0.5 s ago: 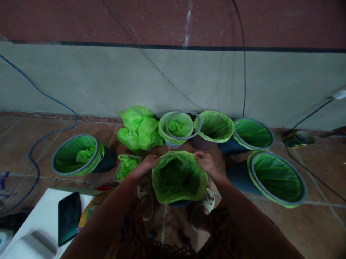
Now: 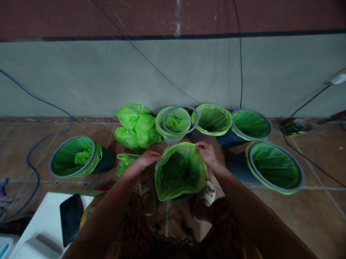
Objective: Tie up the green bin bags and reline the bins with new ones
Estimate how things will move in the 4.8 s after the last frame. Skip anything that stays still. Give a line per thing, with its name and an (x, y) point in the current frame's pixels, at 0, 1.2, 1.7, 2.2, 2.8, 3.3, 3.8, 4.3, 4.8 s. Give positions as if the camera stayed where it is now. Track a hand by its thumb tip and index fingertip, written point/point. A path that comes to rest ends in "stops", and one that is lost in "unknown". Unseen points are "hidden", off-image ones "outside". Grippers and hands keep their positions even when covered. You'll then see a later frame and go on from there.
green drawstring bin bag with contents: (180, 171) (176, 167) (175, 167) (175, 166) (175, 167) (175, 165) (177, 171) (175, 175) (179, 176)
left hand: (163, 160)/(162, 161) (150, 155)/(151, 154) (148, 157)/(148, 158) (148, 157)/(148, 158) (153, 160)/(154, 159) (153, 152)/(152, 157) (166, 139)/(165, 139) (181, 137)/(182, 133) (189, 153)/(190, 159)
right hand: (197, 147)/(195, 147) (200, 165)/(201, 167) (199, 169)/(204, 173) (201, 163)/(201, 167) (200, 162)/(200, 166) (201, 160)/(200, 163) (198, 143)/(194, 143) (182, 151)/(180, 153) (201, 135)/(201, 138)

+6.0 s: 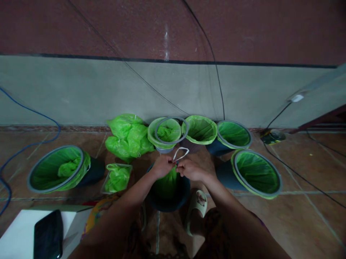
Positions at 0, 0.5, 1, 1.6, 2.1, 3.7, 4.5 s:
left hand: (175, 165)/(176, 167) (175, 165)/(178, 168) (177, 160)/(180, 159) (166, 158)/(167, 162) (173, 155)/(171, 160) (169, 161)/(174, 158) (172, 162)/(174, 162)
right hand: (178, 170)/(181, 176) (177, 166)/(176, 166) (176, 162)/(173, 161) (186, 162)/(184, 164) (177, 156)/(180, 164) (184, 152)/(181, 154) (177, 163)/(176, 168)

